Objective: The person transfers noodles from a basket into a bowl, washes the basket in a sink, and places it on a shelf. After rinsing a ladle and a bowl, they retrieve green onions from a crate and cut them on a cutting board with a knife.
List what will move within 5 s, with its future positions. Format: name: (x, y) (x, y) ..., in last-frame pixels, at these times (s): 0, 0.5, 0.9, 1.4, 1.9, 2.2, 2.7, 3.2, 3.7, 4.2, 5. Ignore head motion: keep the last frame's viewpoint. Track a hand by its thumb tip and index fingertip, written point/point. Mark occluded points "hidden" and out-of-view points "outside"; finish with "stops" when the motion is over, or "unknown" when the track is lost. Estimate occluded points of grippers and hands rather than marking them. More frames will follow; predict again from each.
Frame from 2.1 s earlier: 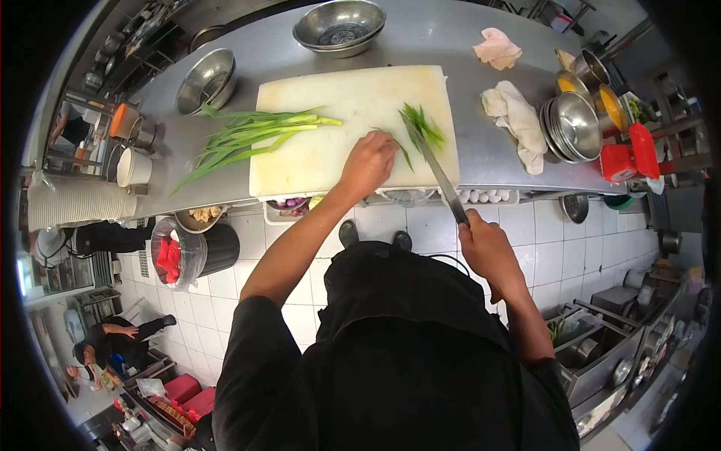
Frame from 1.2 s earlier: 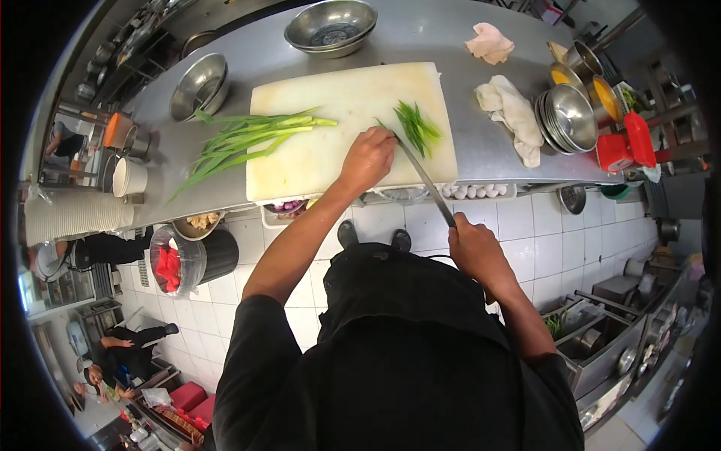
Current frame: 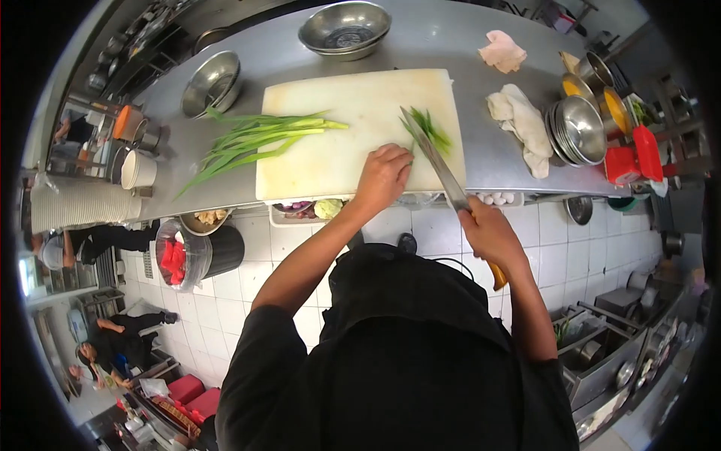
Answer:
long knife with yellow handle: (448, 180) (443, 181) (442, 184) (451, 182) (450, 190) (451, 188) (447, 190) (434, 187) (426, 180) (440, 172) (429, 186)
thin green onion stalk: hidden (286, 120) (251, 95) (281, 61) (362, 124) (364, 120) (373, 116) (370, 113) (368, 110) (375, 117) (370, 113)
left hand: (405, 164)/(411, 158) (303, 120)/(306, 108) (266, 93)/(266, 86) (290, 31)/(286, 20) (376, 156)/(383, 144) (379, 147)/(388, 136) (387, 141)/(392, 133) (389, 140)/(392, 134) (388, 144)/(391, 138) (399, 158)/(405, 151) (389, 145)/(393, 137)
right hand: (463, 209)/(470, 212) (465, 222)/(466, 221) (464, 222)/(467, 220) (470, 219)/(472, 219) (474, 228)/(478, 222) (475, 225)/(478, 220) (471, 224)/(476, 219) (456, 222)/(460, 218) (447, 214)/(448, 208) (450, 200)/(456, 197) (446, 219)/(452, 216)

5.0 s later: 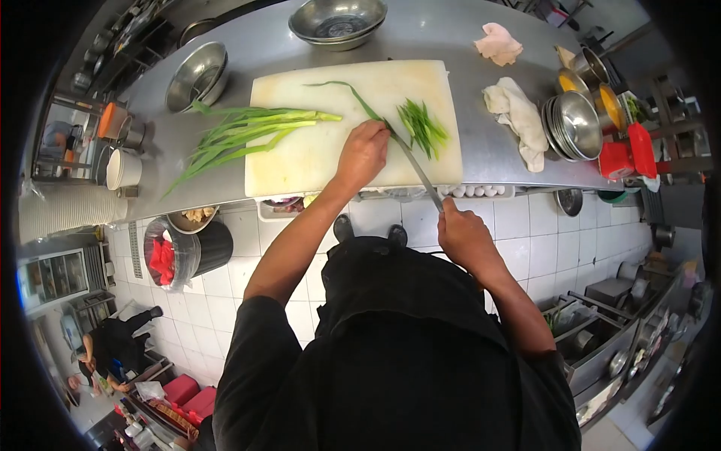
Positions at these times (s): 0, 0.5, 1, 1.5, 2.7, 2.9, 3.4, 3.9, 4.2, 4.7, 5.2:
long knife with yellow handle: (426, 180) (422, 173) (432, 170) (422, 181) (422, 184) (420, 187) (409, 168) (427, 169) (419, 188) (410, 181) (430, 161)
thin green onion stalk: (365, 105) (362, 102) (366, 110) (361, 104) (363, 113) (364, 112) (360, 111) (376, 131) (371, 122) (367, 121) (376, 129)
left hand: (384, 138)/(389, 130) (380, 138)/(387, 130) (382, 144)/(386, 136) (379, 135)/(382, 128) (380, 143)/(384, 135) (382, 141)/(385, 135) (380, 144)/(384, 138) (380, 158)/(382, 150) (381, 145)/(383, 140) (381, 146)/(384, 140) (392, 163)/(396, 155)
right hand: (444, 214)/(449, 211) (439, 205)/(443, 198) (448, 201)/(453, 197) (436, 212)/(442, 207) (437, 217)/(443, 214) (435, 219)/(441, 217) (420, 193)/(425, 186) (440, 200)/(447, 197) (438, 224)/(443, 223) (426, 215)/(433, 212) (444, 190)/(450, 187)

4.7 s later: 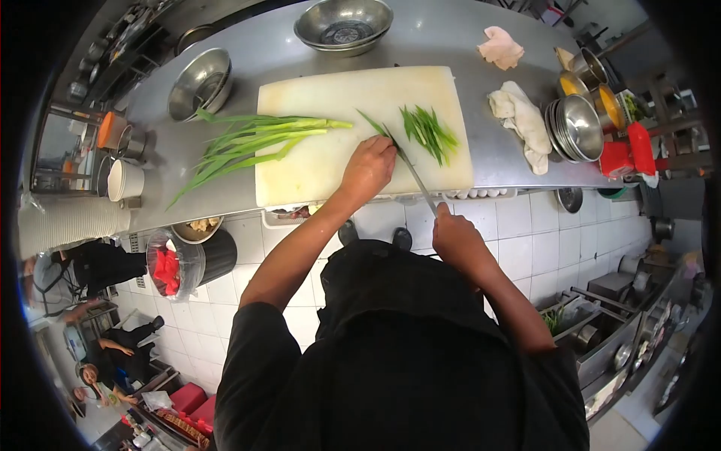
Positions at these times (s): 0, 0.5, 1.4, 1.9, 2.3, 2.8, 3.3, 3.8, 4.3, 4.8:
long knife with yellow handle: (422, 187) (442, 167) (423, 194) (422, 196) (418, 179) (421, 183) (414, 187) (419, 162) (411, 177) (402, 180)
left hand: (392, 153)/(395, 147) (404, 170)/(408, 162) (381, 147)/(385, 140) (388, 151)/(392, 144) (386, 152)/(391, 145) (379, 158)/(383, 151) (380, 144)/(383, 139) (382, 149)/(388, 140) (309, 138)/(311, 123) (302, 139)/(301, 126)
right hand: (439, 221)/(445, 218) (457, 196)/(462, 193) (439, 233)/(446, 233) (439, 235)/(446, 235) (434, 210)/(440, 206) (436, 219)/(443, 217) (429, 222)/(436, 220) (428, 187)/(434, 183) (428, 215)/(436, 214) (420, 215)/(428, 217)

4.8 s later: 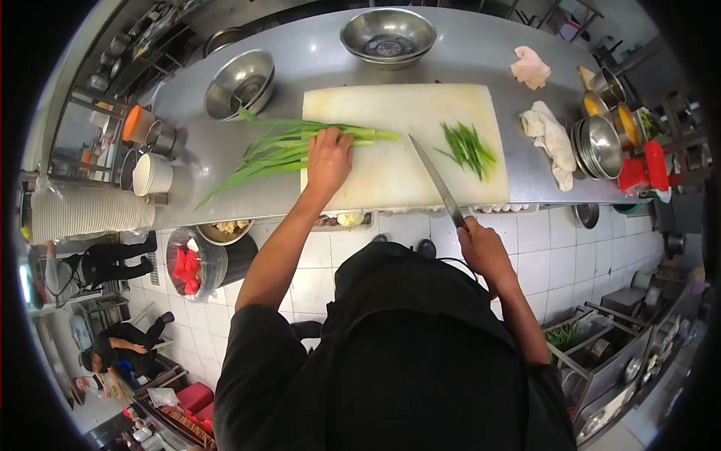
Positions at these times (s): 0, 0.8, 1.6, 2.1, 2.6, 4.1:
long knife with yellow handle: (445, 193) (463, 191) (458, 193) (442, 177) (429, 152) (468, 209)
thick green onion stalk: hidden (329, 124) (350, 74) (344, 27) (347, 23) (380, 128)
bunch of whole green onions: (290, 143) (273, 145) (313, 118) stops
left hand: (348, 147)/(350, 135) (350, 129)/(355, 109) (350, 46)/(352, 36) outside outside (400, 146)/(411, 139)
right hand: (462, 227)/(467, 228) (471, 224)/(476, 223) (469, 226)/(474, 225) (453, 210)/(461, 198) (447, 182)/(452, 161) (491, 255)/(493, 246)

